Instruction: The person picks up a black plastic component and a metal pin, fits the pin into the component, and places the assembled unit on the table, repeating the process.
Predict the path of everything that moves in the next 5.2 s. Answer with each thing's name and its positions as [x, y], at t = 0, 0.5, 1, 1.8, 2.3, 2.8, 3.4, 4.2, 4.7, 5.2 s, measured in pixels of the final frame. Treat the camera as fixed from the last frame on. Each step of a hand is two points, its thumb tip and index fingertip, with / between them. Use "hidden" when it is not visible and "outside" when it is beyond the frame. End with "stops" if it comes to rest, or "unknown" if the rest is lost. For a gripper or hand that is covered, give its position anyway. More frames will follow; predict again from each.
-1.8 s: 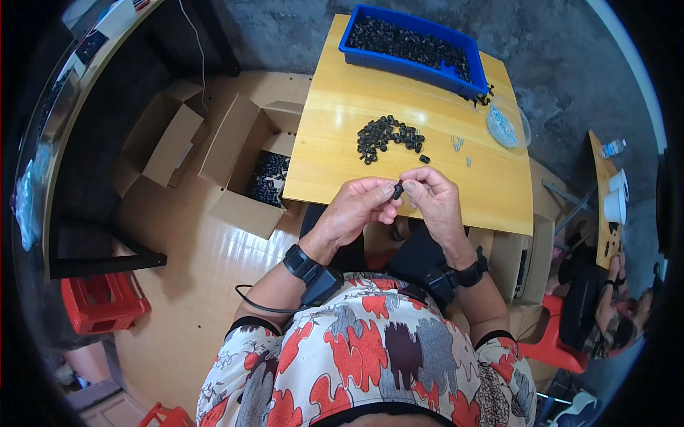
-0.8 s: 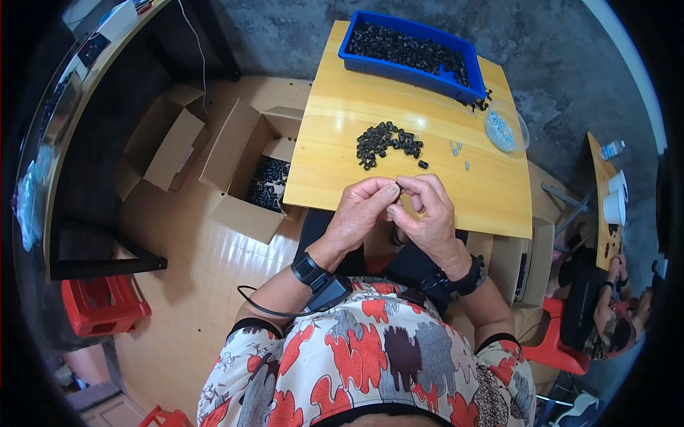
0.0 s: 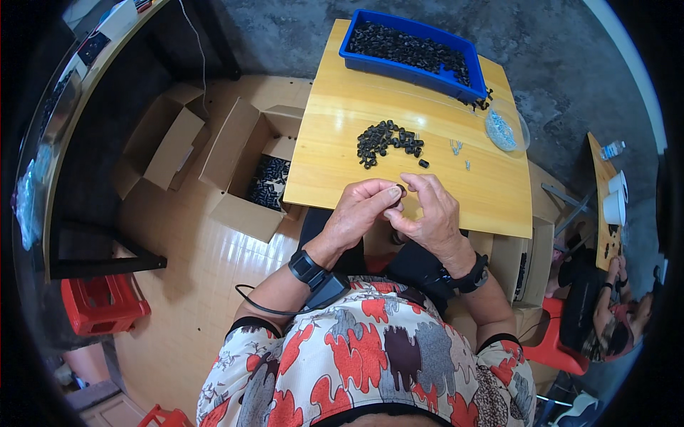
black cylindrical plastic component: [401, 192] [401, 197] [403, 201] [406, 209] [406, 213] stops
left hand: [394, 190]/[403, 195] [395, 192]/[403, 200] [398, 198]/[405, 205] [405, 205]/[406, 215] [403, 210]/[401, 224] [404, 210]/[407, 224] [404, 221]/[403, 236] [408, 227]/[405, 235] [408, 221]/[397, 229] [402, 222]/[395, 232]
right hand: [396, 206]/[406, 182] [399, 204]/[409, 188] [394, 210]/[408, 191] [399, 218]/[418, 206] [396, 227]/[415, 213] [396, 227]/[417, 214] [401, 226]/[419, 217] [408, 229]/[422, 215] [406, 231]/[420, 214] [402, 228]/[415, 216]

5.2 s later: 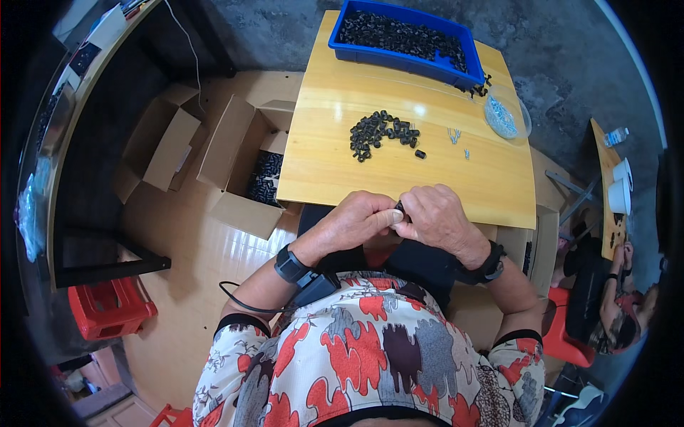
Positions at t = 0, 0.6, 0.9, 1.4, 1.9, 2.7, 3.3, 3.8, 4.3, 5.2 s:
left hand: [399, 216]/[392, 226] [404, 215]/[398, 221] [403, 216]/[404, 212] [395, 213]/[401, 204] [398, 216]/[405, 213] stops
right hand: [399, 222]/[412, 210] [406, 209]/[402, 202] [408, 204]/[405, 194] [407, 206]/[407, 195] [408, 209]/[407, 198] [409, 209]/[410, 202] [407, 211]/[407, 200] [400, 213]/[408, 193] [394, 217]/[403, 197] [395, 216]/[415, 206]

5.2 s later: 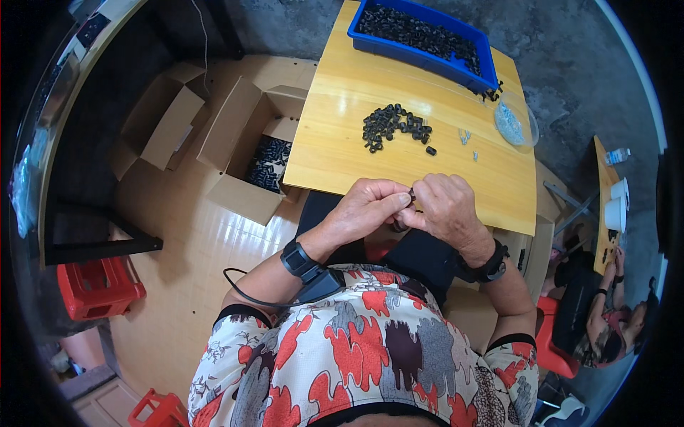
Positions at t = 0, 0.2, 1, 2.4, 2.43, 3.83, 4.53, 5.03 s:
black cylindrical plastic component: [411, 196] [401, 184] [399, 142] [399, 145] [400, 148] [376, 159] [372, 160] [365, 158]
left hand: [406, 197]/[414, 205] [403, 197]/[408, 206] [344, 131]/[347, 126] [367, 104]/[372, 99] [366, 106]/[369, 99] [378, 166]/[376, 159] [374, 167]/[374, 155] [367, 162]/[369, 153]
right hand: [403, 211]/[424, 202] [404, 207]/[421, 201] [425, 178]/[433, 173] [399, 153]/[405, 145] [398, 153]/[405, 145] [410, 151]/[415, 147] [469, 169]/[472, 167] [474, 175]/[477, 173]

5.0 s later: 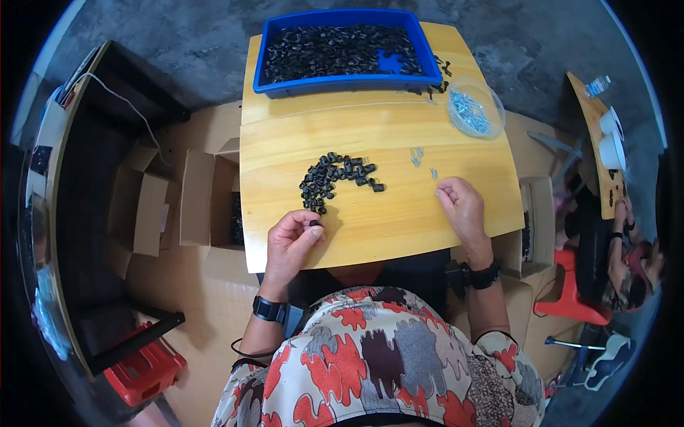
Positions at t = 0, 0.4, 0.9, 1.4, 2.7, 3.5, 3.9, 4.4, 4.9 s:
black cylindrical plastic component: [315, 223] [318, 224] [324, 220] [336, 226] [332, 241] [336, 235] [349, 233] [356, 235] [356, 235]
left hand: [318, 228]/[317, 217] [321, 228]/[320, 220] [326, 227]/[326, 216] [332, 234]/[331, 220] [331, 247]/[335, 236] [335, 242]/[338, 231] [349, 241]/[352, 228] [359, 244]/[361, 230] [359, 242]/[361, 233]
right hand: [440, 192]/[443, 188] [379, 156]/[379, 152] [383, 153]/[378, 146] [366, 227]/[367, 216] [350, 201]/[349, 192] [368, 227]/[370, 222] [368, 235]/[363, 227] stops

